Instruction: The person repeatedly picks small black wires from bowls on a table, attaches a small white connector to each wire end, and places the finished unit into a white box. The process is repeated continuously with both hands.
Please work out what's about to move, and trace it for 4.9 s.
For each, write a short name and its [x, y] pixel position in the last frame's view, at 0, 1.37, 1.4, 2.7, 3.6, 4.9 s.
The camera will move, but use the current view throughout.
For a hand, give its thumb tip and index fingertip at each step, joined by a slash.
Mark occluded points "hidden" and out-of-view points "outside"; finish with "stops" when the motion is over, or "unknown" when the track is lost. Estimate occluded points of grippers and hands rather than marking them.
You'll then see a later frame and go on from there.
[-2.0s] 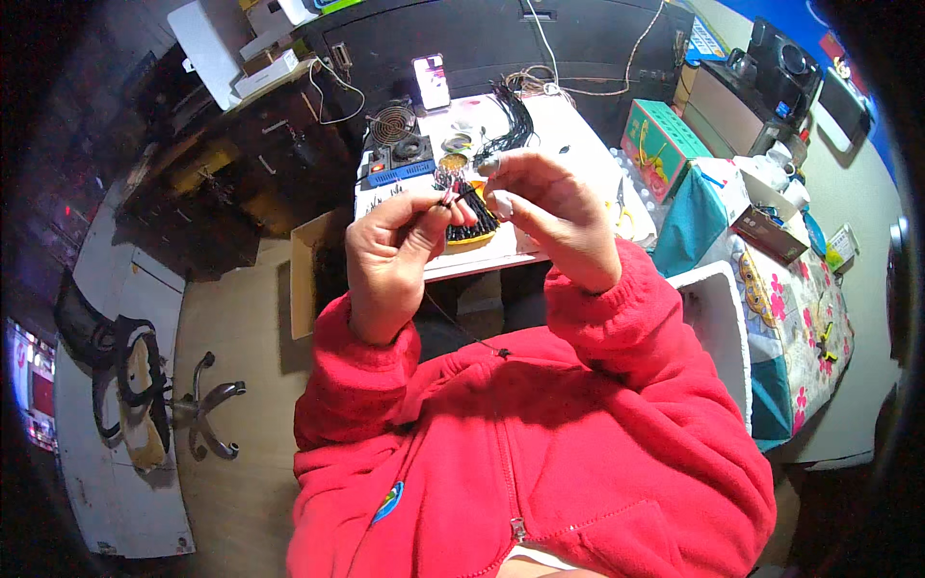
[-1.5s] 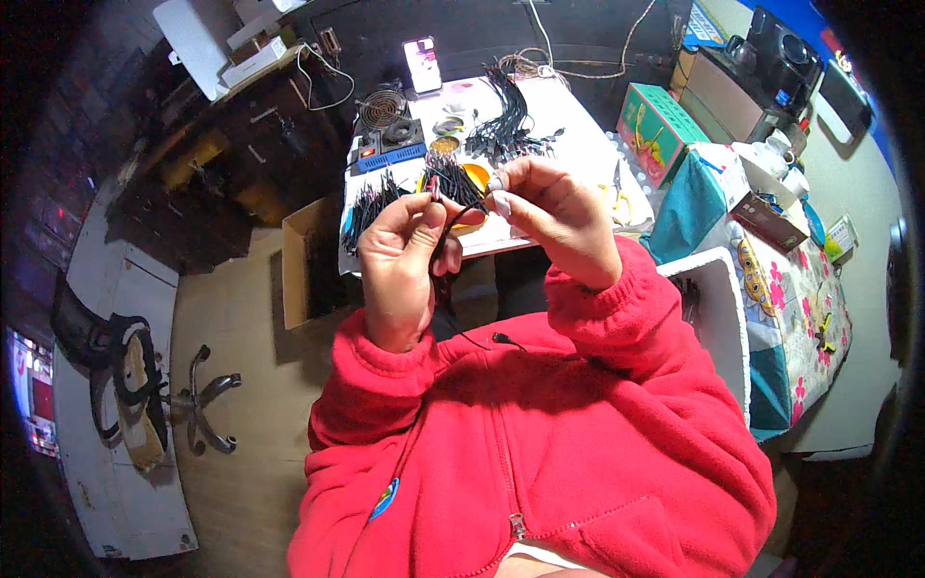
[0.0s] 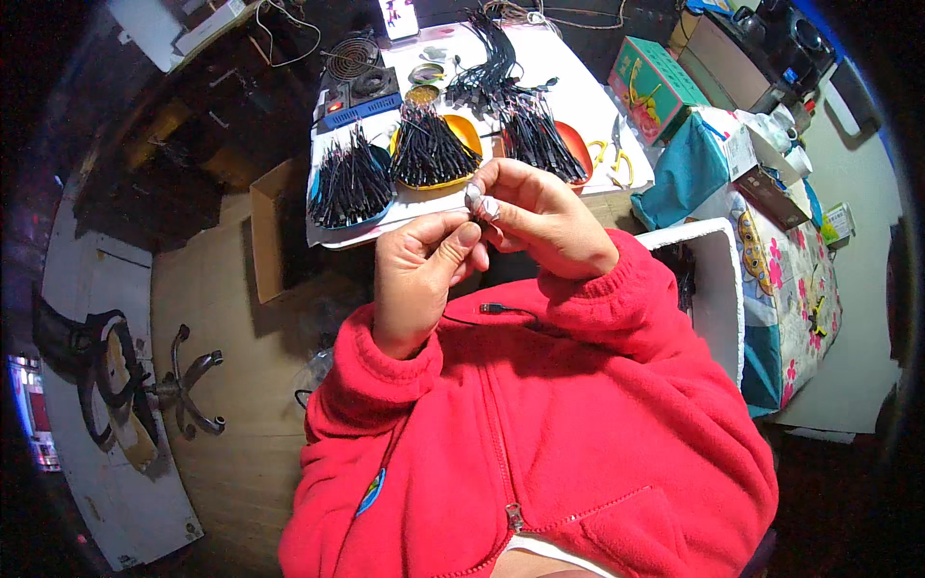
black multi-lead USB cable: [465, 275] [499, 286] [499, 287] [500, 286] [486, 296] [483, 301]
left hand: [474, 226]/[489, 230] [497, 272]/[505, 282] [499, 275]/[506, 285] [493, 283]/[498, 276] [478, 286]/[480, 283] [485, 291]/[490, 279]
right hand: [483, 204]/[471, 197] [533, 267]/[526, 250] [534, 268]/[529, 252] [526, 277]/[518, 261] [515, 287]/[504, 265] [524, 287]/[522, 259]

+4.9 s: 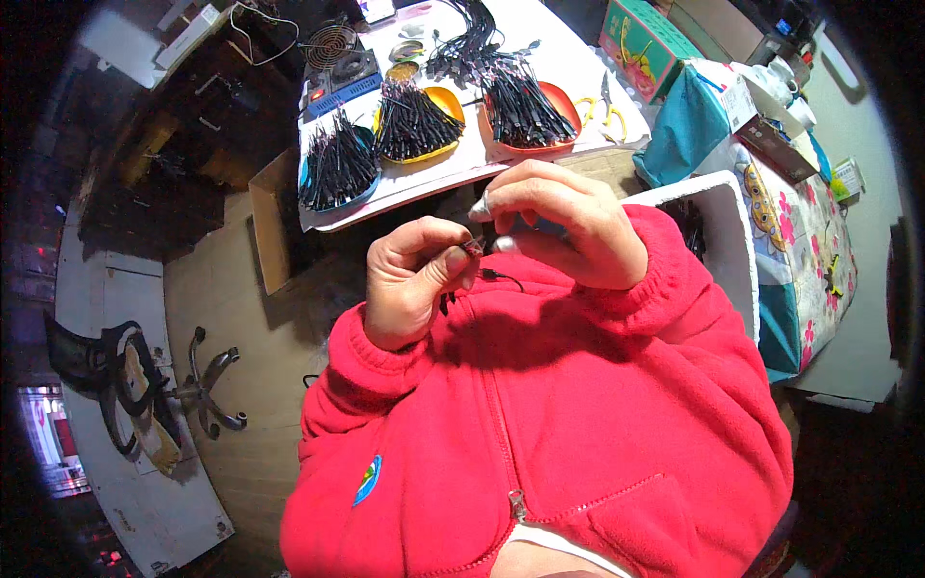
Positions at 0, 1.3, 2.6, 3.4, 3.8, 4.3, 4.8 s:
black multi-lead USB cable: [464, 266] [487, 265] [447, 204] [393, 91] [396, 96] [348, 81] [340, 88]
left hand: [465, 255]/[470, 242] [467, 254]/[481, 249] [433, 195]/[444, 183] [395, 82]/[394, 79] [397, 86]/[396, 85] [347, 73]/[344, 71] [337, 79]/[335, 76]
right hand: [504, 247]/[496, 217] [503, 242]/[494, 251] [461, 190]/[456, 165] [469, 160]/[452, 147] [469, 158]/[453, 152] [470, 169]/[453, 158] [465, 179]/[446, 169]

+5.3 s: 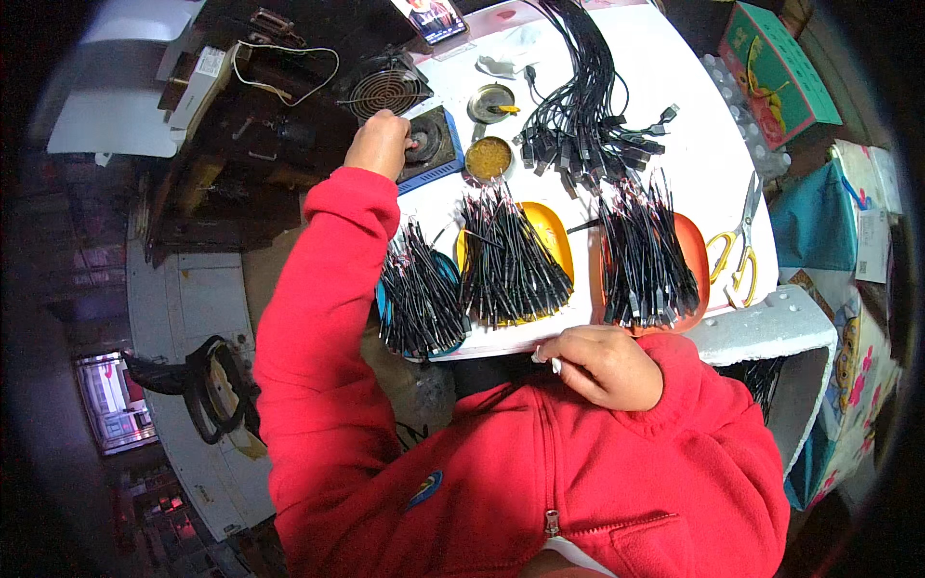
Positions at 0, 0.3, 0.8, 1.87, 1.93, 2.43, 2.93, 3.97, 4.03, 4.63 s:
black multi-lead USB cable: [410, 143] [382, 152] [396, 495] [763, 365] [757, 374] hidden hidden hidden hidden hidden
short black wire with plug: hidden hidden hidden hidden hidden [405, 278] [403, 262] [433, 330] [430, 339] [520, 455]
short black wire with plug: hidden hidden hidden hidden hidden hidden [525, 254] [513, 359] [510, 373] [530, 442]
left hand: [408, 140]/[402, 136] [375, 155]/[371, 149] [384, 558]/[368, 544] unknown
right hand: [562, 370]/[547, 356] [568, 381]/[553, 372] [475, 502]/[450, 474] [777, 355]/[783, 359] [773, 362]/[779, 366] [625, 374]/[644, 374] [527, 242]/[536, 234] [509, 320]/[514, 318] [511, 351]/[515, 347] [532, 445]/[537, 444]

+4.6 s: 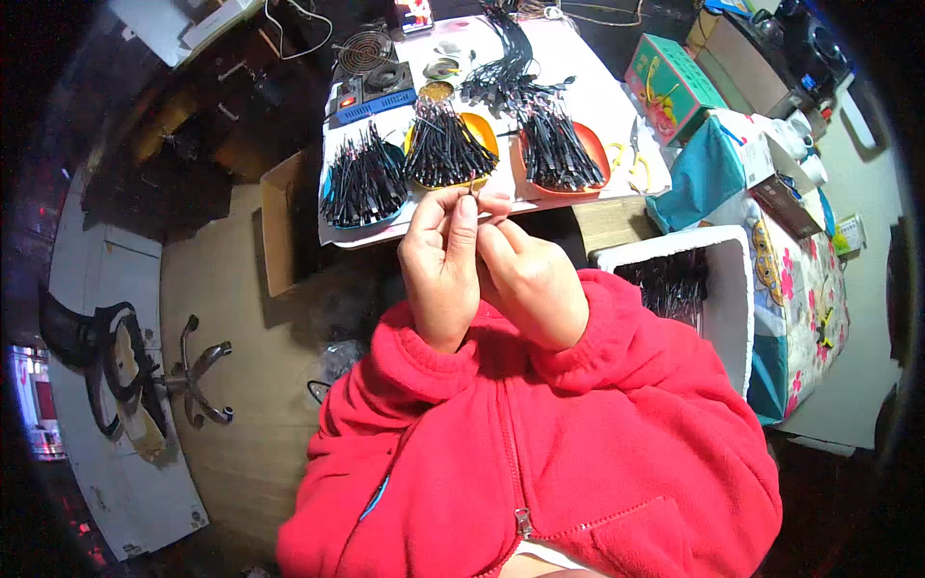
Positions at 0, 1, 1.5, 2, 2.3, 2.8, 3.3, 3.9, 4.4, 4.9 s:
short black wire with plug: [476, 217] [495, 275] [497, 257] [496, 247] [498, 251] [520, 254] [498, 231] [496, 225] [505, 253] [512, 245]
short black wire with plug: [481, 225] [497, 284] [499, 263] [497, 253] [499, 255] [522, 257] [499, 234] [498, 231] [507, 259] [512, 249]
short black wire with plug: hidden hidden hidden hidden hidden hidden [579, 161] [593, 188] [521, 222] [516, 240]
left hand: [464, 197]/[480, 193] [488, 237]/[510, 239] [492, 233]/[502, 229] [493, 227]/[505, 225] [498, 232]/[504, 225] [516, 253]/[523, 241] [499, 218]/[508, 217] [486, 189]/[501, 186] [492, 207]/[506, 194] [507, 213]/[514, 198]
right hand: [479, 259]/[486, 247] [524, 226]/[512, 213] [523, 214]/[510, 208] [519, 208]/[509, 203] [528, 203]/[511, 209] [524, 226]/[506, 224] [582, 145]/[588, 147] [583, 166]/[580, 167] [520, 234]/[531, 226] [505, 242]/[520, 234]

